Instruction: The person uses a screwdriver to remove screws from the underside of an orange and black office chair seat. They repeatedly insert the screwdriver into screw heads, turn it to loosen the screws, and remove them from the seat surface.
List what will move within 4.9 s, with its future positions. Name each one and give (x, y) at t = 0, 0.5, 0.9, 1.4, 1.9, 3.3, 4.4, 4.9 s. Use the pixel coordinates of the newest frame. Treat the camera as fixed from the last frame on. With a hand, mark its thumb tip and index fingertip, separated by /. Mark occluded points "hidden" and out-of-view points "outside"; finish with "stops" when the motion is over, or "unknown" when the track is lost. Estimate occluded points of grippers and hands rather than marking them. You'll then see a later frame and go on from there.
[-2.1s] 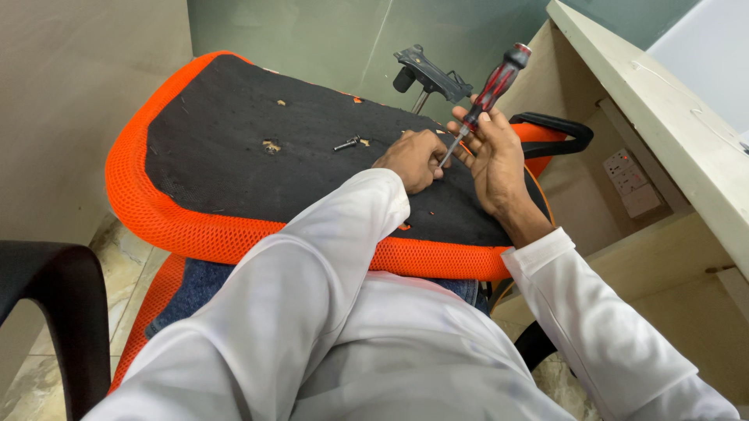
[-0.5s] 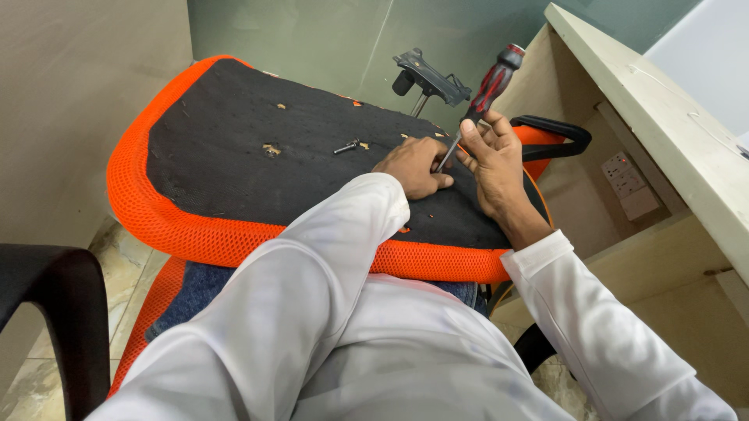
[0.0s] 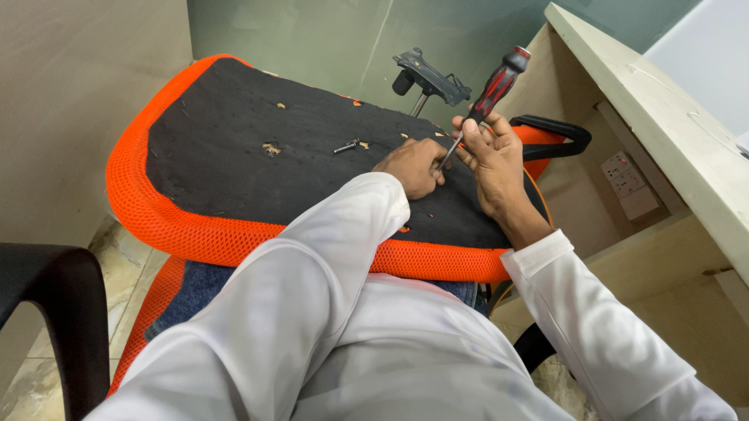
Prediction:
right hand: (470, 124)/(469, 114) (490, 122)/(474, 101) (470, 122)/(471, 115) (476, 126)/(471, 105) (481, 120)/(471, 105) (484, 121)/(469, 107) (473, 122)/(468, 106) (474, 123)/(469, 102)

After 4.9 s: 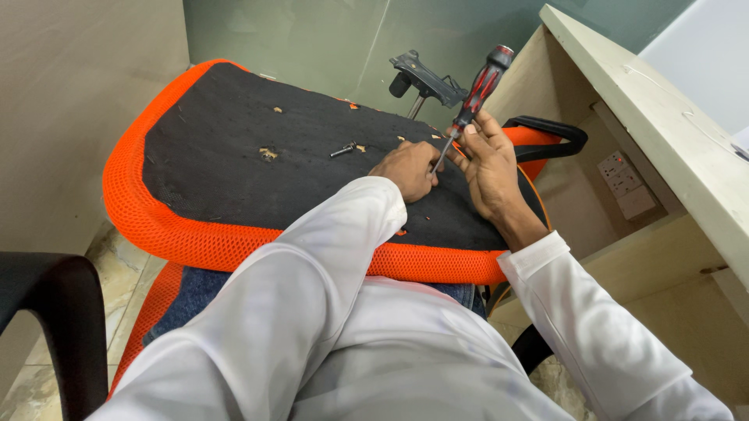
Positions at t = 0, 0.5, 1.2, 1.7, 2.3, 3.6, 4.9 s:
red and black screwdriver: (474, 103) (488, 111) (488, 112) (484, 108) (487, 114) (495, 114) (496, 120)
left hand: (426, 173)/(439, 173) (434, 178)/(440, 172) (434, 178)/(438, 174) (430, 182)/(436, 179) (426, 171)/(408, 134) (346, 156)/(361, 138) (351, 155)/(363, 146)
right hand: (468, 125)/(463, 104) (462, 126)/(468, 109) (465, 126)/(469, 111) (473, 128)/(470, 104) (469, 123)/(471, 119) (474, 126)/(487, 112) (483, 126)/(485, 119)

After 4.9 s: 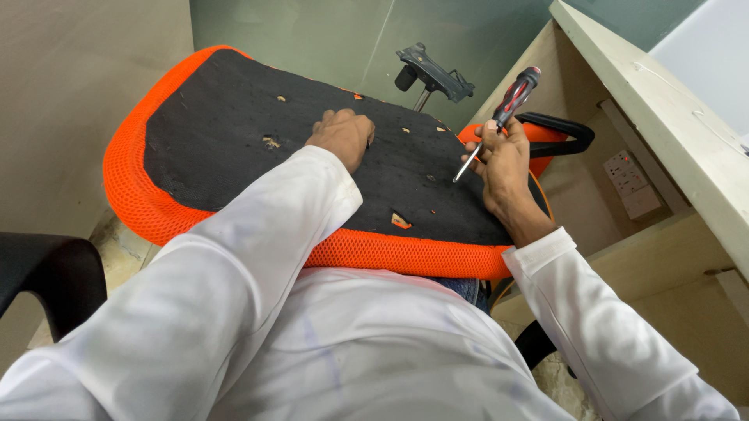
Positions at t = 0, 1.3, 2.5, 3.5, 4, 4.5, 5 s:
red and black screwdriver: (502, 115) (522, 107) (571, 138) (543, 116) (479, 112) (477, 119) (479, 121)
dark metal screw: hidden hidden hidden (387, 175) (389, 200) (406, 206) hidden
left hand: (355, 149)/(367, 140) (380, 152)/(369, 157) (391, 133)/(372, 145) (390, 190)/(397, 173) (392, 217)/(396, 201) (408, 223)/(408, 206) (407, 218)/(407, 200)
right hand: (489, 121)/(491, 114) (518, 111)/(505, 113) (554, 145)/(547, 135) (516, 132)/(519, 116) (464, 124)/(450, 111) (455, 132)/(449, 116) (458, 131)/(453, 116)

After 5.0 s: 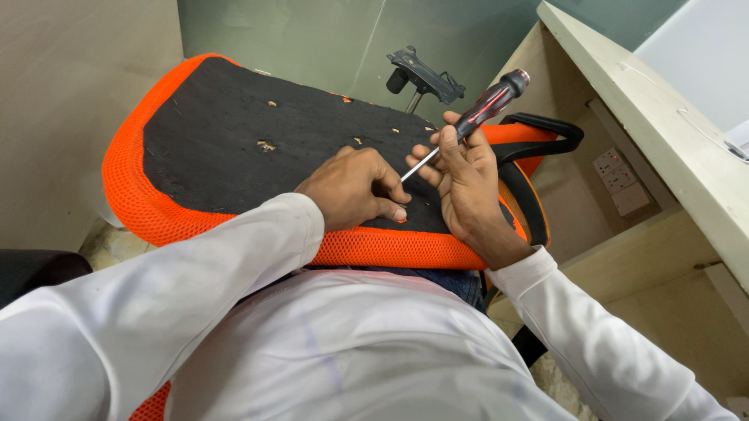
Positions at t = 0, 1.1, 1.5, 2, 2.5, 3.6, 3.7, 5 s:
red and black screwdriver: (472, 120) (497, 119) (480, 108) (457, 93) (462, 94) (457, 96) (459, 95) (463, 98)
left hand: (403, 216)/(403, 199) (403, 218)/(401, 203) (408, 215)/(402, 204) (411, 204)/(399, 203) (408, 205)/(388, 212) (405, 207)/(395, 205) (404, 206)/(393, 207) (406, 212)/(402, 207)
right hand: (451, 130)/(446, 116) (463, 138)/(482, 98) (439, 138)/(462, 97) (428, 136)/(433, 106) (467, 122)/(438, 101) (459, 126)/(428, 107) (457, 127)/(433, 108) (454, 111)/(465, 60)

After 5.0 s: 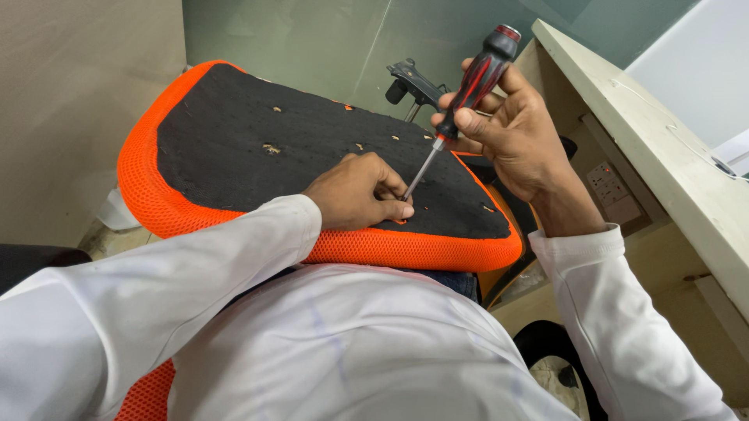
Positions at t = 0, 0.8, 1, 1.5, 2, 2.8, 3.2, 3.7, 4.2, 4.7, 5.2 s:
right hand: (456, 115)/(468, 66) (454, 120)/(472, 73) (446, 113)/(462, 78) (438, 134)/(439, 94) (470, 136)/(440, 104) (472, 135)/(434, 100) (446, 132)/(435, 122) (456, 127)/(440, 120) (472, 131)/(423, 118) (444, 140)/(426, 118) (450, 131)/(444, 112)

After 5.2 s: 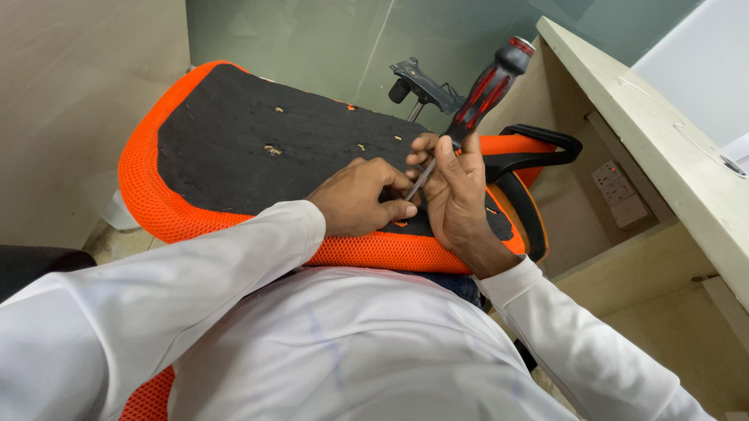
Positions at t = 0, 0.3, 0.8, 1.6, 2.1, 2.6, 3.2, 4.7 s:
left hand: (413, 211)/(409, 210) (409, 210)/(405, 212) (413, 205)/(412, 203) (410, 211)/(402, 206) (407, 204)/(411, 208) (410, 207)/(407, 205) (410, 209)/(408, 202) (407, 205)/(414, 194)
right hand: (449, 137)/(443, 118) (474, 143)/(429, 110) (476, 139)/(426, 119) (451, 138)/(431, 129) (463, 139)/(422, 132) (452, 144)/(423, 126) (451, 136)/(435, 129) (474, 136)/(429, 116)

